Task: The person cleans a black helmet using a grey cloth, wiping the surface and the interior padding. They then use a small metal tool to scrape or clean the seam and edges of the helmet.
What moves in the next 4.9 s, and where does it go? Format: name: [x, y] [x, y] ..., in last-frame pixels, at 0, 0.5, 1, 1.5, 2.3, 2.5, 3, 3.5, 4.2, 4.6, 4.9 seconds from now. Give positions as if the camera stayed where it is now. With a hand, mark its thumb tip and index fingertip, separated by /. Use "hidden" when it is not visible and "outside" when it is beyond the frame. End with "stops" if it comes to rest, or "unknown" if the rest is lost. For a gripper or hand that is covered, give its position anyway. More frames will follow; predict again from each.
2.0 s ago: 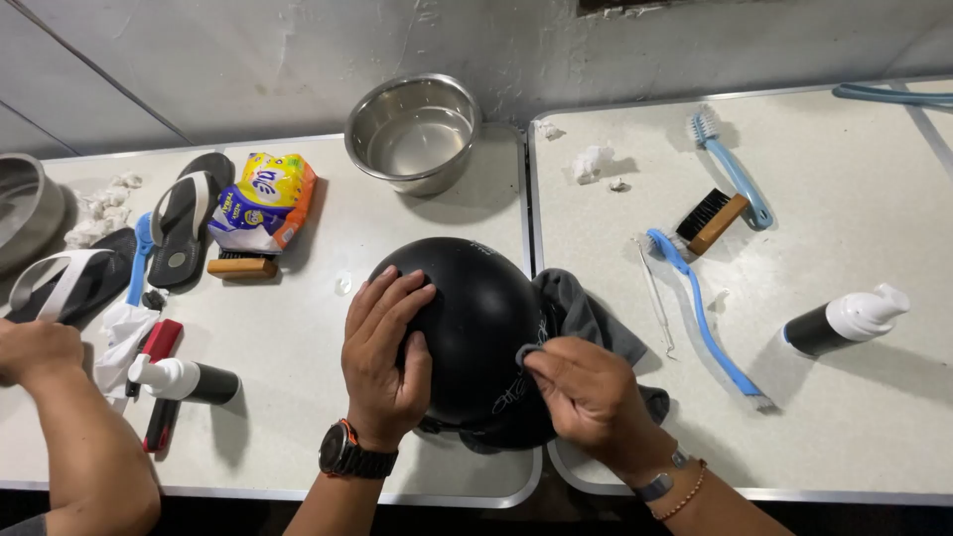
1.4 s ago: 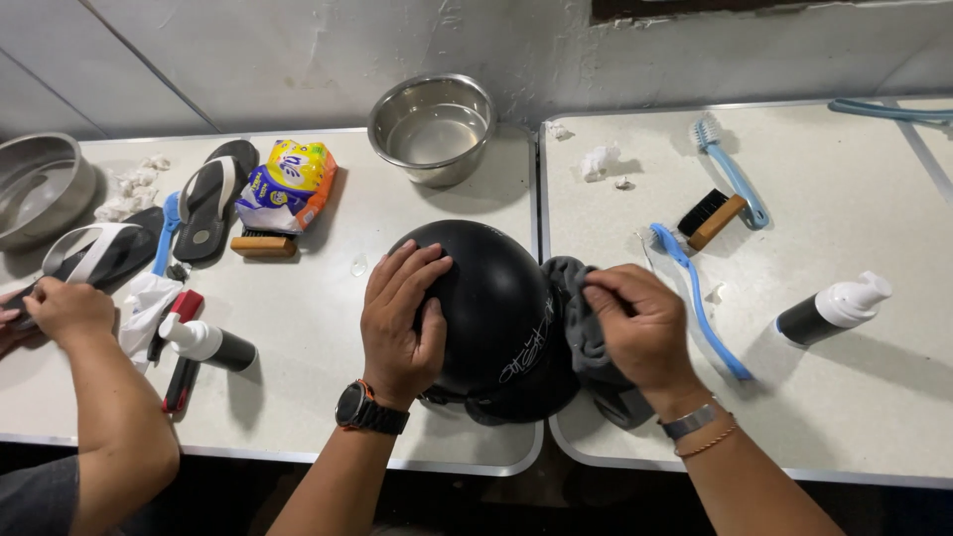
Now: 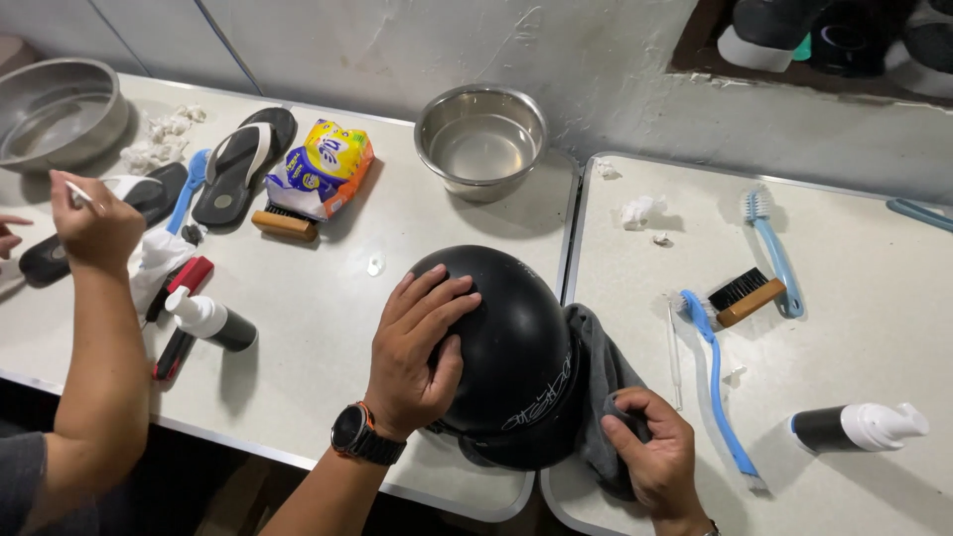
black helmet: [496, 350] [492, 350] [491, 352] [485, 350] [487, 350] [485, 350] [487, 348] [487, 346] [484, 338] stops
right hand: [608, 419]/[612, 411] [612, 412]/[616, 406] [607, 414]/[608, 404] [598, 416]/[597, 402] [617, 406]/[616, 394] [614, 407]/[613, 397] [616, 404]/[619, 394] [619, 402]/[622, 394] [621, 407]/[624, 400] [617, 416]/[623, 407] [608, 399]/[610, 392]

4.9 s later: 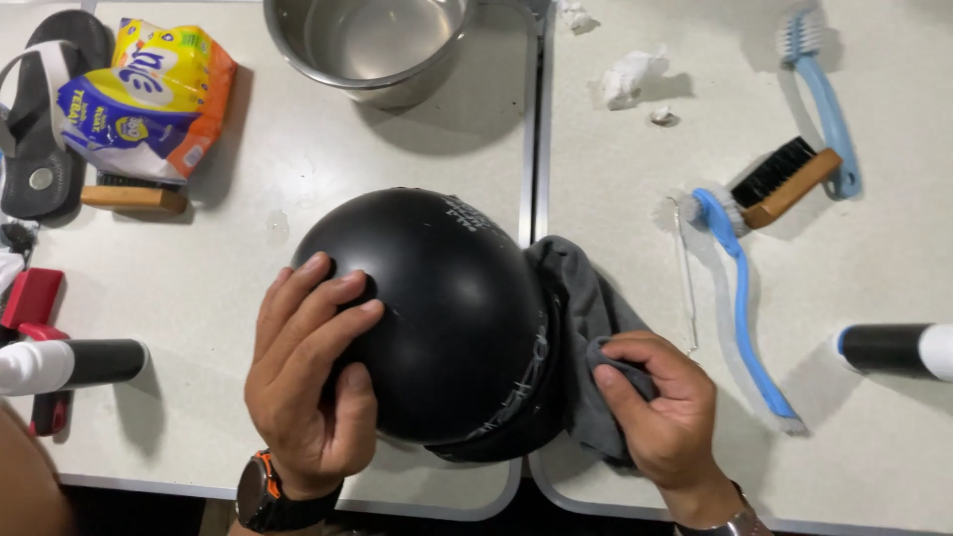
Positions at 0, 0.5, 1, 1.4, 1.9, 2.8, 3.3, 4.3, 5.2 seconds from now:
grey cloth: [594, 342] [617, 366] [600, 346] [618, 347] [648, 398] [640, 399] [637, 397] [640, 408] [636, 429]
left hand: [351, 363]/[373, 311] [514, 525]/[540, 492] [667, 504]/[695, 462] [637, 427]/[621, 452] [670, 472]/[680, 491] [635, 458]/[639, 467] [629, 470]/[629, 478] outside/[679, 511] outside
right hand: [602, 367]/[603, 355] [538, 519]/[529, 505] [543, 526]/[553, 528] outside/[554, 534] outside outside outside [726, 491]/[748, 451] outside

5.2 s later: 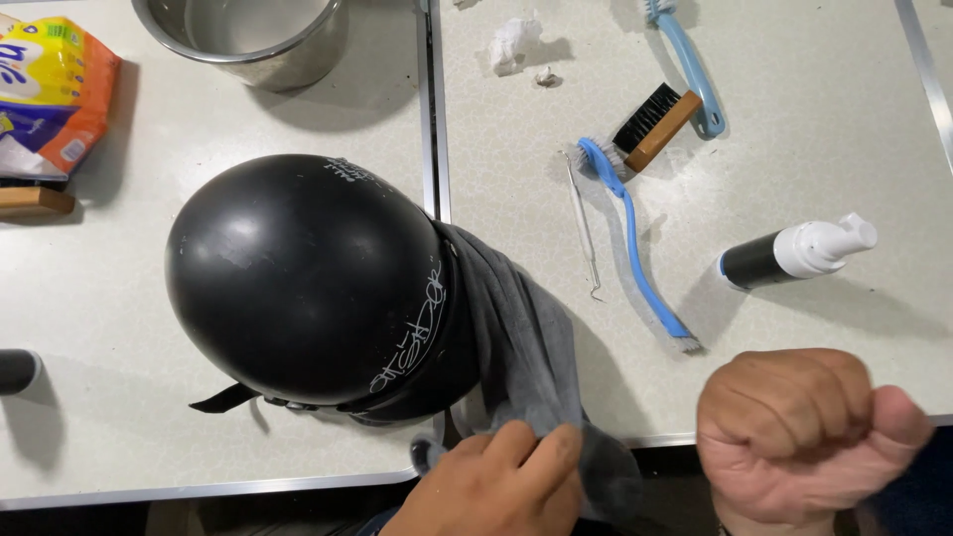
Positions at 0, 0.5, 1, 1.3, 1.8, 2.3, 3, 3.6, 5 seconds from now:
grey cloth: [529, 354] [525, 338] [534, 369] [529, 338] [525, 335] [520, 332] [525, 342] stops
left hand: [550, 456]/[550, 468] [512, 458]/[539, 404] [487, 472]/[496, 412] [594, 480]/[604, 437] [591, 468]/[598, 434] [587, 477]/[600, 435] [594, 495]/[561, 459] [574, 486]/[578, 460] [578, 491]/[575, 491]
right hand: [895, 402]/[850, 434] [604, 461]/[563, 445] [641, 436]/[632, 445] [611, 456]/[631, 455] [595, 454]/[619, 450] [581, 448]/[615, 450] [585, 449]/[587, 443] [585, 458]/[588, 453] [569, 480]/[585, 487]

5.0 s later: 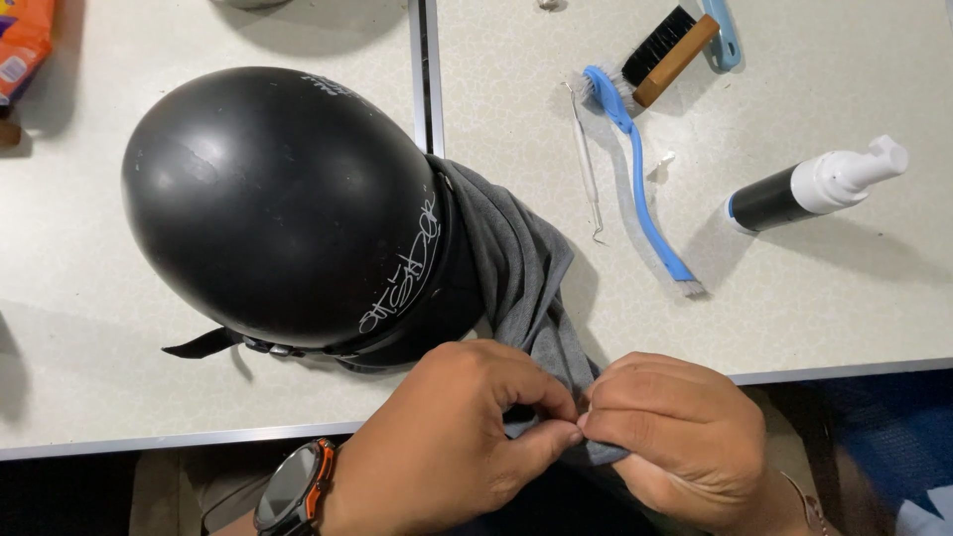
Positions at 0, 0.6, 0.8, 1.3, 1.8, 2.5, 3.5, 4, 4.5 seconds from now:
left hand: [579, 434]/[575, 434] [561, 435]/[539, 445] [561, 439]/[541, 446] [562, 430]/[563, 440] [578, 438]/[580, 440] [582, 439]/[580, 429] [592, 453]/[590, 427] [584, 444]/[584, 434] [585, 452]/[584, 439]
right hand: [569, 423]/[586, 430] [613, 411]/[583, 434] [613, 421]/[587, 439] [571, 439]/[595, 444] [568, 430]/[589, 440] [579, 441]/[602, 437] [586, 452]/[611, 428] stops

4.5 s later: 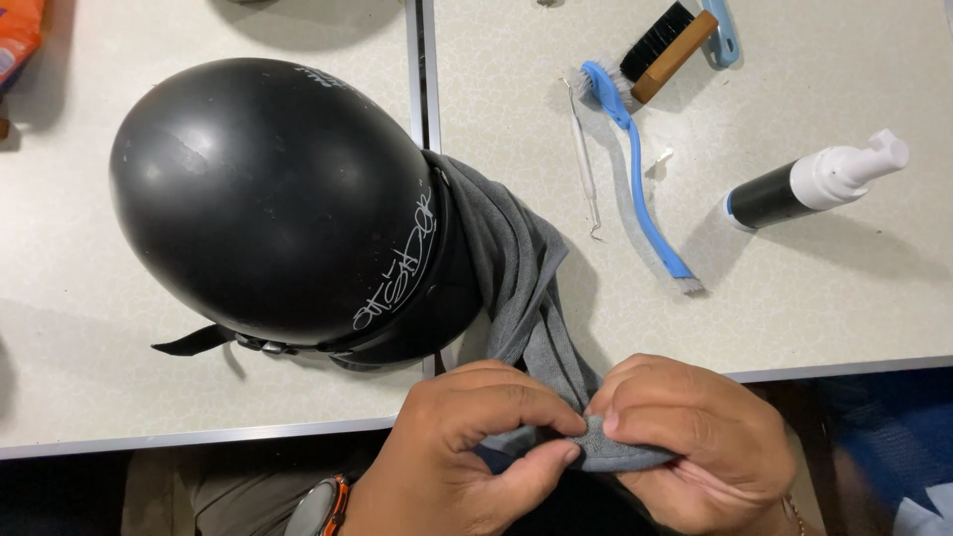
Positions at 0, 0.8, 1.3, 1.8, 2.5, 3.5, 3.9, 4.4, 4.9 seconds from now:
left hand: [580, 446]/[579, 433] [581, 442]/[585, 421] [587, 430]/[591, 426] [580, 433]/[597, 440] [574, 438]/[545, 438] [563, 445]/[554, 450] [549, 449]/[566, 443] [564, 429]/[567, 443] [564, 420]/[572, 429]
right hand: [584, 453]/[607, 428] [598, 434]/[608, 431] [590, 432]/[608, 434] [601, 418]/[607, 443] [625, 419]/[593, 435] [584, 430]/[590, 451] [583, 452]/[588, 457] [589, 447]/[599, 454] [585, 452]/[607, 446]

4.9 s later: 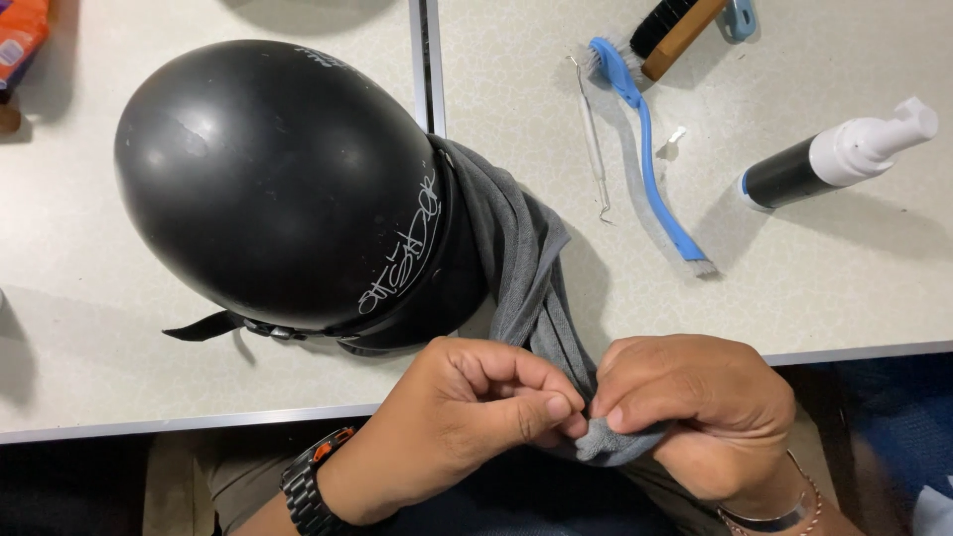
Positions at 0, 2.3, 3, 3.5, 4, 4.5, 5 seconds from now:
grey cloth: [530, 277] [522, 330] [546, 303] [447, 277] [389, 178] [312, 259] [518, 194]
black helmet: [290, 194] [290, 194] [290, 194] [290, 194] [279, 198] [254, 211] [339, 215]
right hand: [591, 435]/[613, 429] [600, 445]/[591, 430] [633, 315]/[648, 356] [457, 148]/[441, 134] [318, 296]/[294, 239] [226, 112]/[232, 102] [526, 210]/[512, 189]

